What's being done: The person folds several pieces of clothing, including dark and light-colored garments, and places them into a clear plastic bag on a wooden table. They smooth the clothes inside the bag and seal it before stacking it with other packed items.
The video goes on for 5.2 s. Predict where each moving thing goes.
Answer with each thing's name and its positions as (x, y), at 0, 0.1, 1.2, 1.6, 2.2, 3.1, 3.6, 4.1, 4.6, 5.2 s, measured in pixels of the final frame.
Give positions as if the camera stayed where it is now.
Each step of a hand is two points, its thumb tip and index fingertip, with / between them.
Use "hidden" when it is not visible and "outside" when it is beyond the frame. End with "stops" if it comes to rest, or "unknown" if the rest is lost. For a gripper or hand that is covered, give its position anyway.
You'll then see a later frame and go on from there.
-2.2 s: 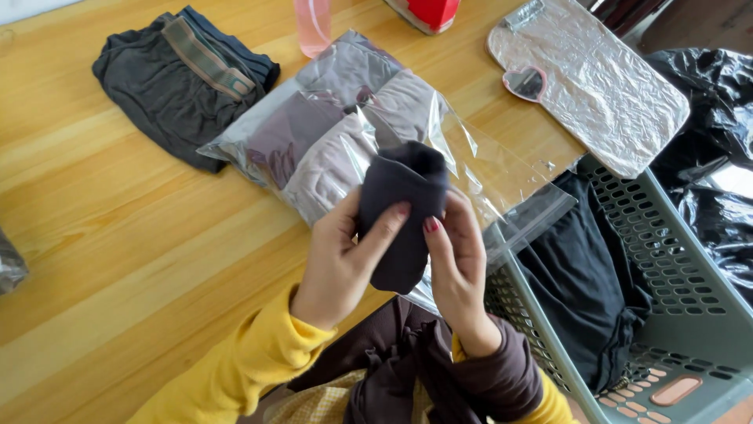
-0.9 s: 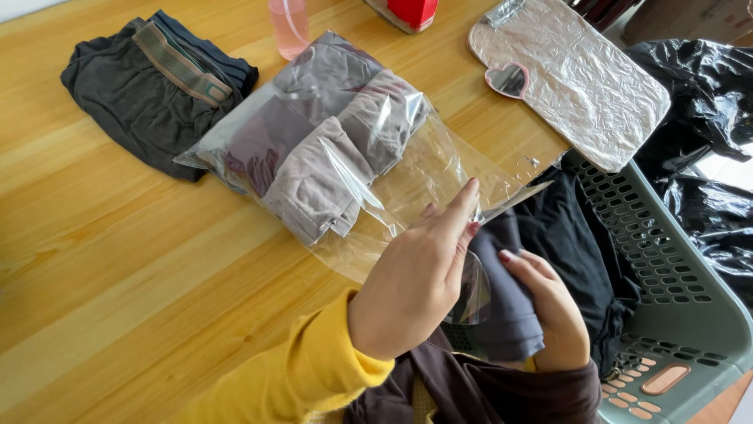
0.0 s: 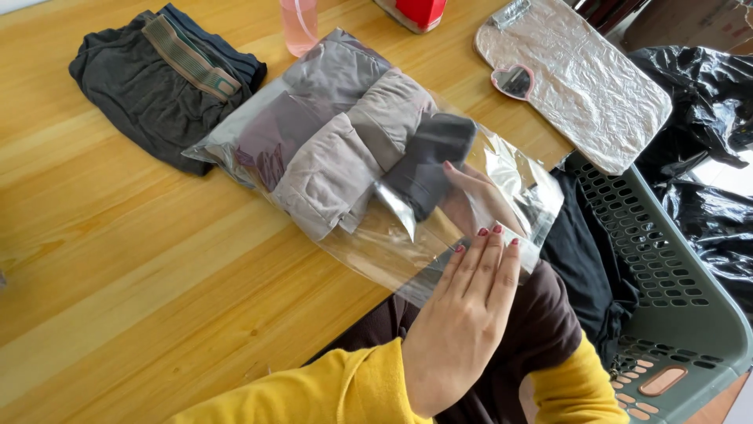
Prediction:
clear plastic bag of folded clothes: (371, 171) (368, 169) (370, 167) (397, 167) (358, 158) stops
folded slate-purple underwear: (428, 165) (426, 161) (424, 151) (426, 144) stops
dark gray underwear with brown waistband: (156, 92) (156, 92) (156, 92) (156, 92) (138, 73) (129, 85) (95, 88) (105, 91) (134, 204) (170, 315)
spray bottle with pink liquid: (299, 20) (299, 20) (299, 20) (299, 20) (299, 20) (295, 23) (242, 61) outside (176, 16) (171, 55)
left hand: (498, 299)/(510, 238) (501, 299)/(512, 239) (506, 314)/(520, 256) (295, 212)/(329, 166) (196, 169)/(189, 123) (38, 106)/(62, 109) outside/(22, 100) outside outside (112, 402)/(114, 387)
right hand: (464, 162)/(439, 156) (448, 157)/(429, 153) (424, 208)/(450, 156) (509, 233)/(504, 210) outside outside/(240, 26) (130, 51)/(194, 60) outside (168, 208)/(83, 37) (282, 334)/(214, 328)

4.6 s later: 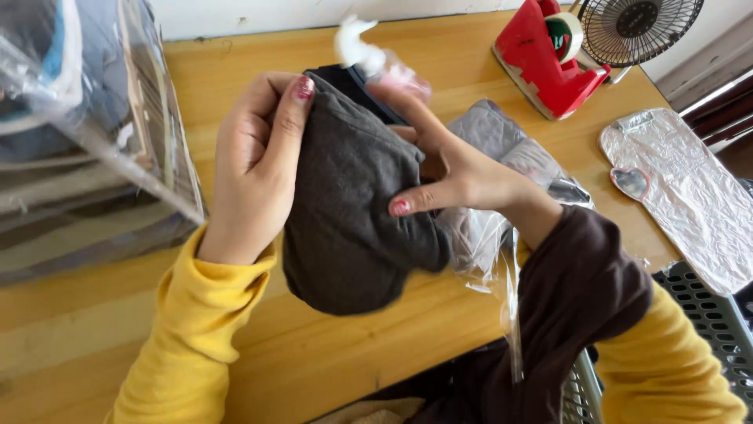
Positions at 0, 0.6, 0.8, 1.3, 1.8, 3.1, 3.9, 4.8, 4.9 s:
clear plastic bag of folded clothes: (500, 206) (500, 206) (500, 206) (500, 206) (500, 206) (544, 224) (520, 230) stops
dark gray underwear with brown waistband: (353, 200) (349, 297) (362, 329) (361, 329) (391, 367) (687, 327) (541, 270) (509, 280) (515, 285)
spray bottle with pink liquid: (392, 73) (370, 98) stops
left hand: (298, 88)/(312, 106) (290, 349)/(303, 336) (316, 382)/(318, 367) (292, 336)/(286, 323) (373, 401)/(360, 354) (674, 351)/(688, 330) (668, 372)/(677, 355) (657, 380)/(664, 364) (664, 380)/(670, 365)
right hand: (391, 210)/(376, 83) (419, 337)/(381, 314) (427, 388)/(407, 353) (391, 383)/(378, 350) (423, 354)/(403, 347) (656, 336)/(628, 295) (567, 274)/(567, 255) (534, 283)/(539, 294) (543, 289)/(540, 290)

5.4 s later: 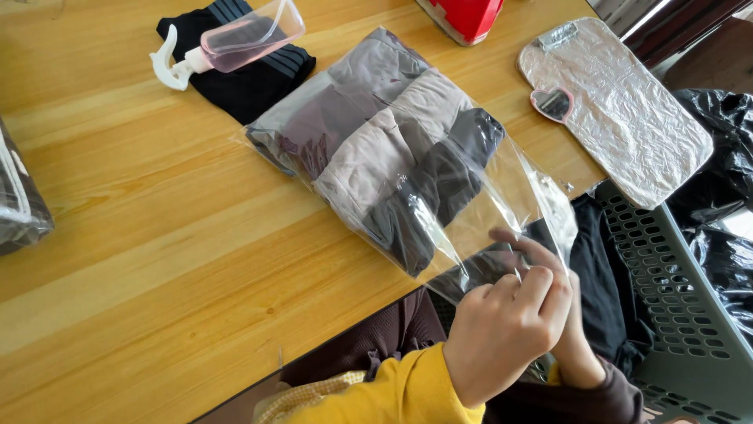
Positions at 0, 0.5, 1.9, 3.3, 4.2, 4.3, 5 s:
black underwear with blue striped waistband: (241, 71) (241, 71) (248, 59) (151, 144) (110, 105) (95, 93) (32, 111)
spray bottle with pink liquid: (239, 41) (239, 41) (239, 41) (265, 44) (237, 56) (249, 39) (261, 60)
left hand: (546, 297)/(550, 279) (555, 296)/(556, 281) (254, 105)/(255, 85) (81, 106)/(82, 95) (16, 64)/(35, 46) (14, 54)/(30, 30) outside
right hand: (507, 266)/(498, 242) (474, 269)/(444, 237) (522, 315)/(541, 277) (216, 59)/(181, 17) (153, 66)/(188, 52) (153, 15)/(193, 20) (165, 25)/(230, 50)

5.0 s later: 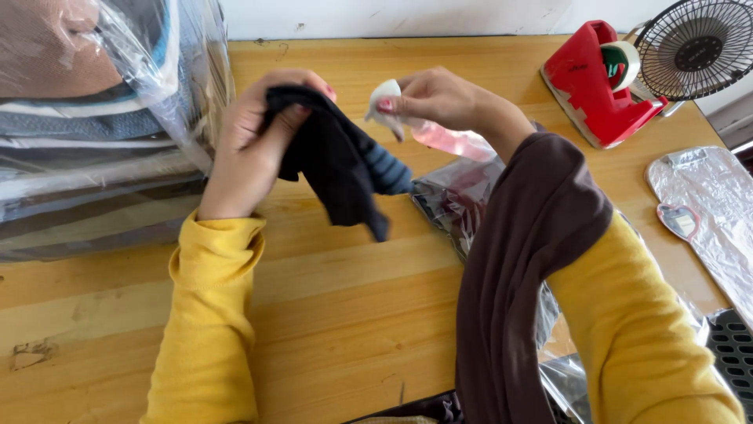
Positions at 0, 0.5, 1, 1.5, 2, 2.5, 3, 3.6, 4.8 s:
clear plastic bag of folded clothes: (461, 200) (461, 200) (461, 200) (461, 200) (461, 200) (461, 200) (461, 200) (594, 270) (621, 281)
black underwear with blue striped waistband: (335, 159) (343, 147) (408, 212) (402, 308) (410, 348) (477, 423) outside outside (614, 286)
spray bottle with pink liquid: (438, 132) (417, 98) (410, 121) stops
left hand: (313, 109)/(325, 104) (323, 89)/(330, 73) (374, 161)/(380, 141) (349, 266)/(350, 239) (353, 333)/(339, 282) (438, 380)/(436, 339) outside (634, 422)/(668, 386) outside
right hand: (386, 98)/(413, 120) (436, 48)/(432, 33) (453, 230)/(432, 164) (442, 279)/(431, 249) (467, 359)/(443, 335) outside/(459, 387) outside outside (633, 300)/(606, 276)

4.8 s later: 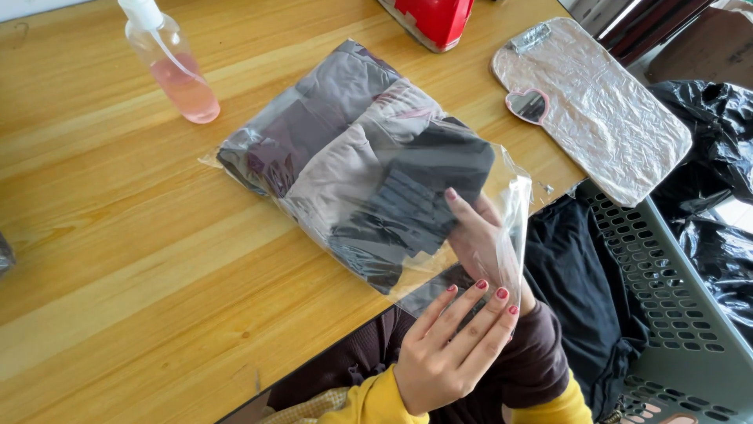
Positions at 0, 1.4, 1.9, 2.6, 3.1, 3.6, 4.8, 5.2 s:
clear plastic bag of folded clothes: (376, 177) (373, 179) (381, 188) (400, 178) (380, 142) (363, 141) (365, 137) outside
folded slate-purple underwear: hidden hidden hidden hidden (453, 121) (435, 116) (416, 130) hidden
dark gray underwear with brown waistband: (365, 253) (365, 253) hidden hidden (288, 130) (277, 120) (299, 130) hidden
black underwear with blue striped waistband: (429, 183) (416, 165) (413, 163) (407, 165) hidden hidden hidden hidden
left hand: (500, 333)/(512, 306) (486, 343)/(502, 312) (455, 364)/(477, 329) (385, 258)/(414, 241) outside (195, 64)/(222, 17) (210, 28)/(243, 50) outside
right hand: (461, 191)/(441, 174) (434, 222)/(419, 190) (507, 248)/(514, 215) (572, 149)/(567, 137) outside (512, 45)/(501, 32) (499, 31)/(480, 22) outside

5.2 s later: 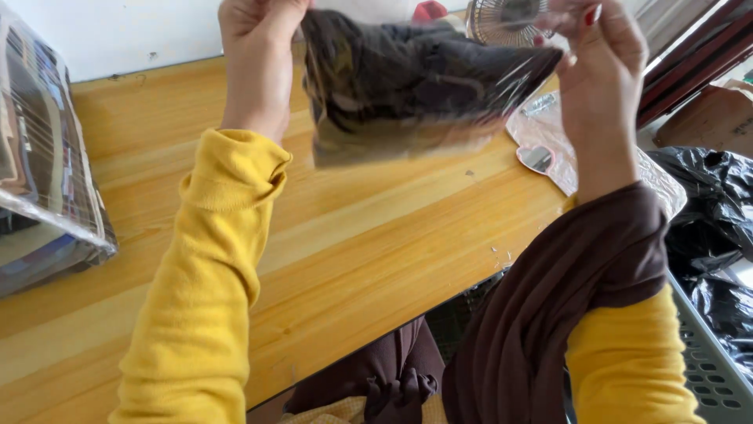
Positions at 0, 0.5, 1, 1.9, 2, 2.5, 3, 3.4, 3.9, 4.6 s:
clear plastic bag of folded clothes: (418, 77) (446, 244) (436, 238) (439, 240) (438, 242) (439, 251) (461, 174) (438, 180) (436, 185) (440, 188)
folded slate-purple underwear: hidden hidden hidden hidden hidden hidden hidden (498, 169) (498, 176) (501, 189)
dark gray underwear with brown waistband: hidden hidden hidden hidden hidden hidden hidden (384, 154) (381, 162) (382, 170)
black underwear with blue striped waistband: hidden (449, 234) (452, 223) (455, 221) (451, 223) (452, 251) hidden hidden hidden hidden
left hand: (293, 7)/(301, 31) (380, 322)/(409, 313) (400, 394)/(401, 371) (406, 294)/(407, 296) (399, 297)/(398, 299) (376, 320)/(397, 283) (375, 76)/(382, 97) (351, 74)/(359, 71) (350, 118)/(356, 81) (351, 121)/(364, 88)
right hand: (585, 21)/(572, 17) (538, 283)/(537, 273) (576, 332)/(552, 323) (543, 239)/(534, 250) (541, 247)/(531, 253) (518, 285)/(536, 251) (605, 125)/(592, 109) (583, 110)/(565, 107) (597, 124)/(576, 107) (587, 146)/(563, 117)

